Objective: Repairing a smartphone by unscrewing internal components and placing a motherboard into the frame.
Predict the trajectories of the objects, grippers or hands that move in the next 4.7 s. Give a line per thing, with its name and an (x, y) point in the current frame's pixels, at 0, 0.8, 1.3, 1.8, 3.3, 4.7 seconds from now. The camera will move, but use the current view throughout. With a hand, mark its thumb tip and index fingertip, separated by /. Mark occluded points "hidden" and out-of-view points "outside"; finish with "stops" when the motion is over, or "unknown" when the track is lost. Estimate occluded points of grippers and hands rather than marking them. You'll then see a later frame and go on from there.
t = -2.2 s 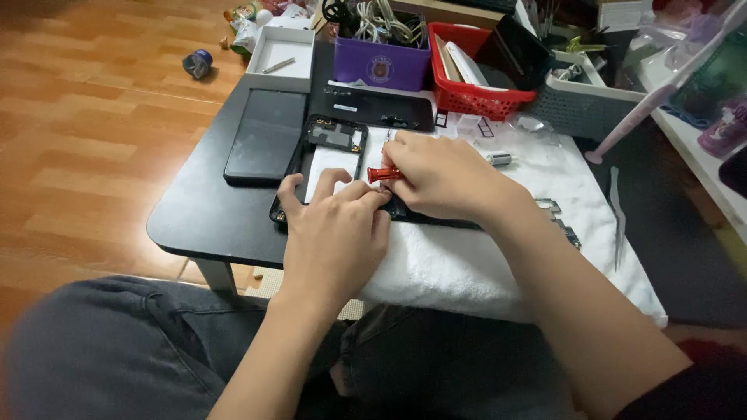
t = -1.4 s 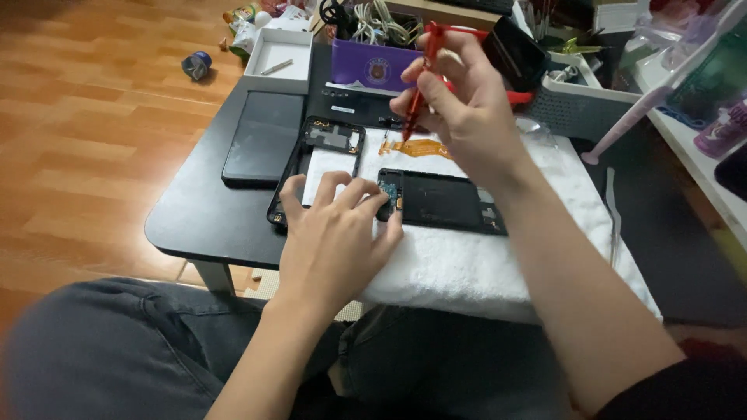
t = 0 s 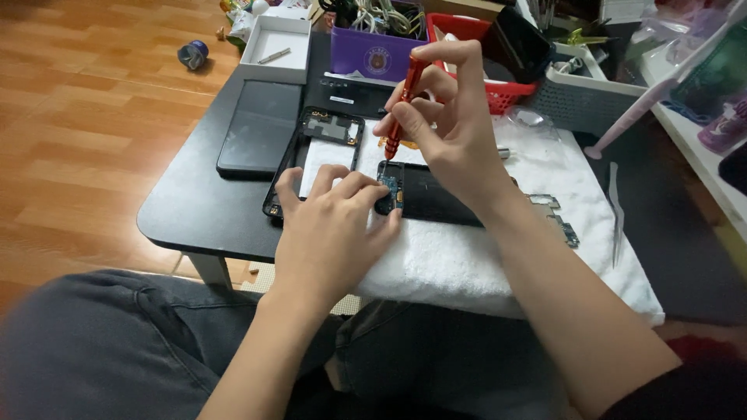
red precision screwdriver: (402, 110) (403, 107) (398, 106) (397, 107) (397, 160) (388, 170)
right hand: (391, 106)/(416, 67) (398, 109)/(409, 59) (389, 121)/(404, 54) (381, 119)/(400, 53) (378, 176)/(397, 175) (391, 175)/(398, 168)

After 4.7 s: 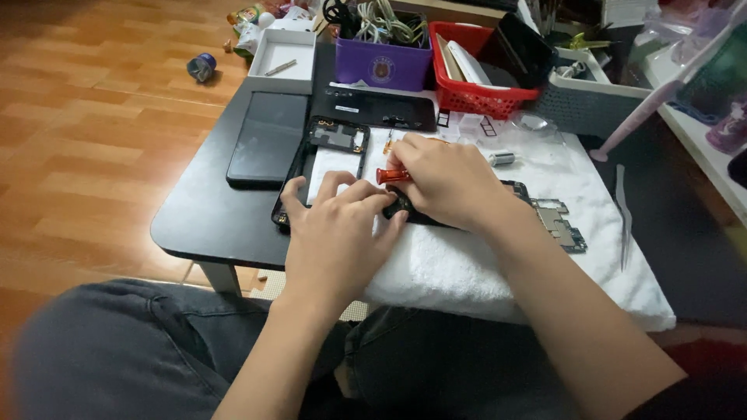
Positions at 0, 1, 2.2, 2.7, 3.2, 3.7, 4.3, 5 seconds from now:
red precision screwdriver: (394, 176) (423, 111) (413, 116) (412, 115) (410, 115) (416, 107) (471, 100) (619, 56)
right hand: (398, 181)/(404, 174) (417, 92)/(440, 68) (412, 121)/(421, 67) (393, 129)/(419, 66) (385, 135)/(418, 67) (404, 120)/(429, 50) (465, 73)/(451, 73) (652, 29)/(617, 31)

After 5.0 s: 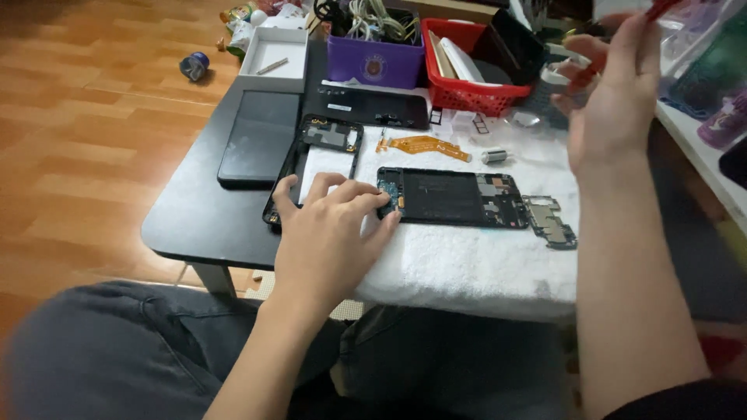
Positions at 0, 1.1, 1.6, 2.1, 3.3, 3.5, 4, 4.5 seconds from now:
red precision screwdriver: (607, 52) (588, 74) (603, 66) (504, 91) (482, 89) (440, 128) (432, 136) (434, 136)
right hand: (640, 25)/(605, 28) (624, 48)/(589, 63) (636, 46)/(598, 59) (506, 79)/(501, 86) (500, 63)/(495, 70) (448, 104)/(453, 108) (438, 112)/(446, 115) (439, 112)/(446, 117)

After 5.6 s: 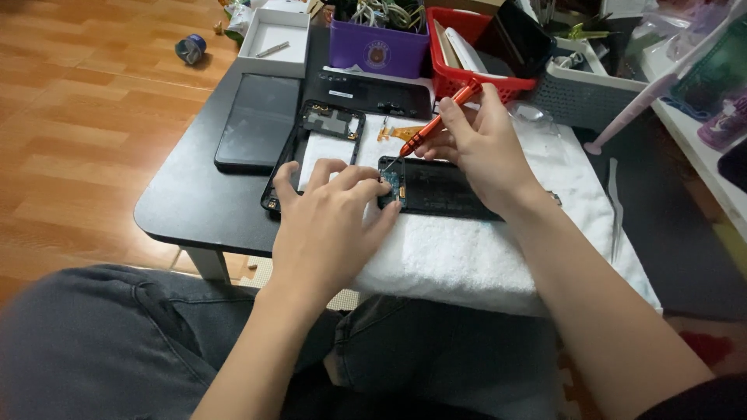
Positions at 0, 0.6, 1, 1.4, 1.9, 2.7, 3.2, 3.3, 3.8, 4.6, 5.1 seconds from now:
right hand: (443, 99)/(452, 104) (442, 101)/(451, 107) (441, 100)/(448, 103) (442, 100)/(452, 106) (450, 93)/(456, 93) (456, 88)/(461, 91) (446, 106)/(457, 107) (449, 106)/(457, 107) (447, 111)/(459, 119) (456, 96)/(467, 94) (445, 104)/(459, 98)

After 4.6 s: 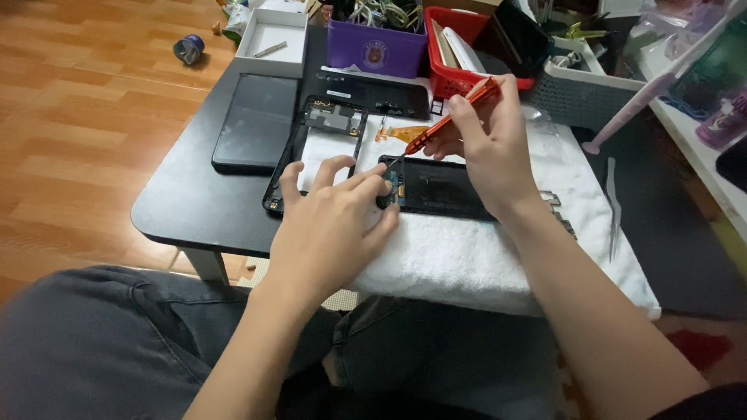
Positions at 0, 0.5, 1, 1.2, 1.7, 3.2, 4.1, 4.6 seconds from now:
left hand: (395, 209)/(383, 201) (392, 203)/(383, 186) (393, 204)/(388, 197) (392, 200)/(394, 196) (389, 200)/(391, 194) (387, 201)/(391, 201) (381, 180)/(372, 159) (388, 167)/(383, 173)
right hand: (454, 96)/(464, 93) (442, 103)/(456, 97) (447, 101)/(462, 98) (447, 101)/(461, 95) (448, 97)/(457, 99) (447, 105)/(457, 116) (449, 101)/(453, 115) (446, 101)/(442, 110)

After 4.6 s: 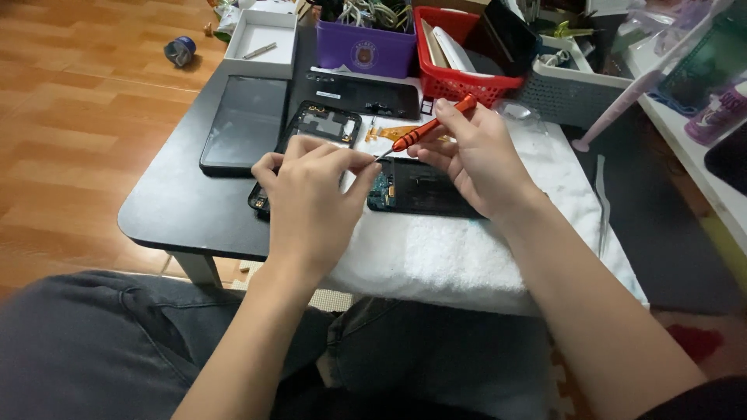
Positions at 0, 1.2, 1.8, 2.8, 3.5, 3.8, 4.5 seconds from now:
red precision screwdriver: (428, 127) (429, 125) (427, 122) (425, 127) (431, 121) (446, 107) (431, 117)
left hand: (378, 168)/(373, 174) (380, 178)/(367, 187) (378, 182)/(368, 187) (375, 184)/(365, 192) (390, 188)/(361, 165) (397, 200)/(377, 190) (404, 216)/(386, 199)
right hand: (434, 101)/(430, 110) (435, 99)/(438, 92) (433, 103)/(433, 85) (428, 115)/(429, 63) (436, 105)/(441, 53) (458, 89)/(474, 44) (433, 100)/(443, 54)

